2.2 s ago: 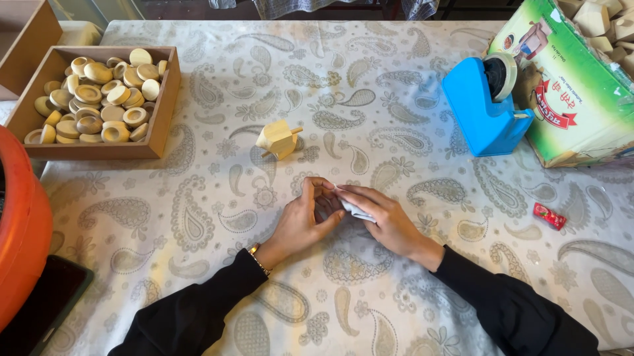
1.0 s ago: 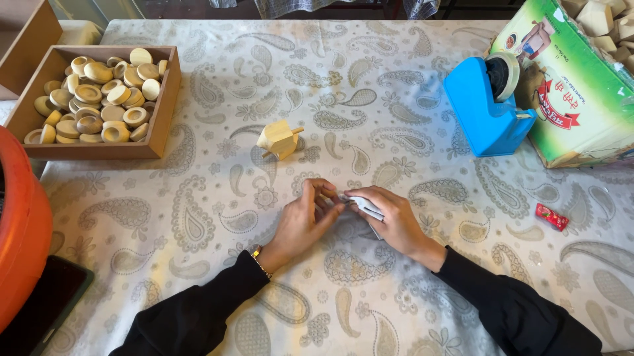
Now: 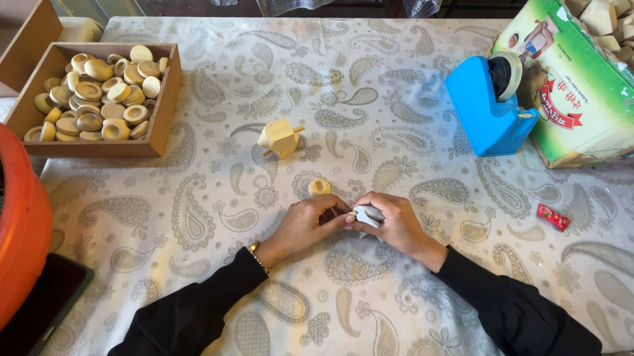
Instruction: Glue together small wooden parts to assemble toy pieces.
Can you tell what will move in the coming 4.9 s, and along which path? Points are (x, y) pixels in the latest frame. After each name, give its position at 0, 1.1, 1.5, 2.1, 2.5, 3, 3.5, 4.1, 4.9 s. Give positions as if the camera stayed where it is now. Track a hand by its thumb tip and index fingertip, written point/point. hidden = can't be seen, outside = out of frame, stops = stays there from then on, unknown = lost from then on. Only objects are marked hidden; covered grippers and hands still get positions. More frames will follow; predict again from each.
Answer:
folded white sandpaper: (368, 216) (369, 207) (355, 221) (375, 192) (359, 209) (372, 205) (354, 217) (375, 199) (369, 216)
left hand: (349, 217)/(344, 212) (344, 213)/(335, 194) (340, 208)/(331, 189) (343, 209)/(334, 195) (334, 208)/(333, 188) (345, 218)/(338, 199) (337, 208)/(331, 187) (348, 222)/(343, 201) (344, 221)/(343, 206)
right hand: (348, 225)/(355, 209) (356, 211)/(358, 195) (346, 227)/(343, 191) (363, 201)/(366, 179) (351, 221)/(342, 190) (357, 210)/(356, 197) (345, 227)/(340, 192) (360, 205)/(360, 191) (360, 220)/(355, 209)

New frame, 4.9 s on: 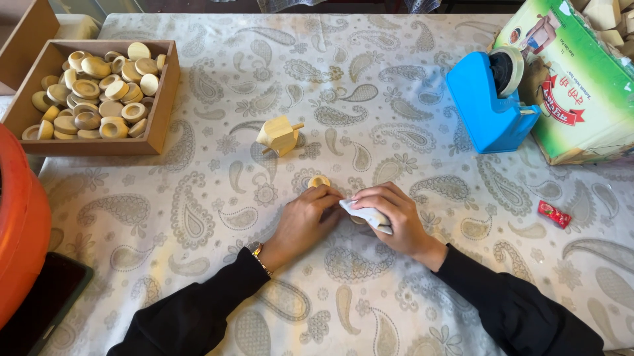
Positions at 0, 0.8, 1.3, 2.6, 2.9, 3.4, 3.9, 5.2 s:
folded white sandpaper: (368, 215) (371, 203) (374, 205) (358, 208) (365, 209) (356, 218) (376, 205) (375, 193)
small wooden wheel: (358, 219) (358, 199) (358, 188) (348, 175) stops
small wooden wheel: (319, 182) (332, 196) (334, 195) hidden hidden hidden (348, 205) (348, 206)
left hand: (342, 220)/(341, 204) (341, 210)/(332, 176) (338, 210)/(331, 172) (328, 197)/(328, 180) (344, 218)/(341, 189) (339, 212)/(332, 189) (343, 214)/(339, 191) (340, 207)/(327, 190)
right hand: (358, 219)/(353, 207) (357, 209)/(357, 196) (352, 207)/(365, 199) (352, 220)/(341, 199) (354, 214)/(347, 197) (341, 228)/(339, 198) (355, 214)/(354, 200) (360, 201)/(362, 183)

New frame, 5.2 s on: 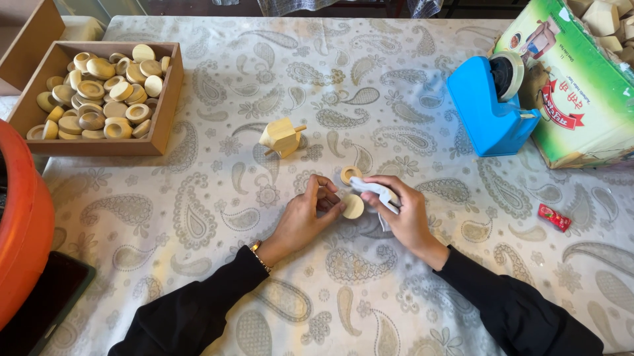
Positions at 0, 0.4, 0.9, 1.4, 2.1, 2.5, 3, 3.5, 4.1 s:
folded white sandpaper: (377, 193) (364, 207) (382, 191) (363, 210) (366, 210) (377, 201) (361, 218) (370, 210) (359, 214)
left hand: (343, 207)/(330, 190) (344, 210)/(337, 183) (345, 207)/(332, 187) (339, 208)/(334, 182) (340, 209)/(334, 184) (347, 218)/(339, 192) (339, 207)/(335, 178) (346, 212)/(338, 183) (341, 206)/(333, 184)
right hand: (363, 202)/(364, 183) (353, 219)/(346, 189) (362, 202)/(364, 183) (357, 218)/(345, 191) (355, 218)/(347, 194) (356, 210)/(358, 195) (349, 225)/(343, 196) (358, 217)/(347, 194) (348, 221)/(345, 191)

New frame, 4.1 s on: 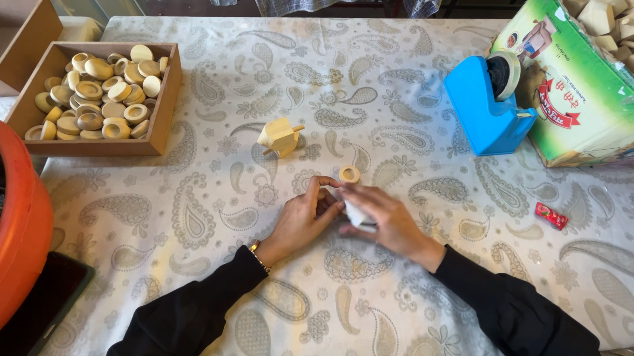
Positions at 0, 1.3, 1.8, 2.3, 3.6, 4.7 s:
folded white sandpaper: (358, 214) (366, 212) (373, 204) (368, 210) (371, 209) (371, 203)
left hand: (340, 206)/(332, 184) (341, 207)/(334, 183) (344, 211)/(334, 193) (342, 207)/(333, 186) (341, 210)/(336, 184) (346, 219)/(343, 192)
right hand: (347, 221)/(344, 190) (353, 217)/(347, 198) (351, 217)/(355, 196) (351, 217)/(346, 195) (353, 217)/(349, 198) (356, 205)/(355, 197)

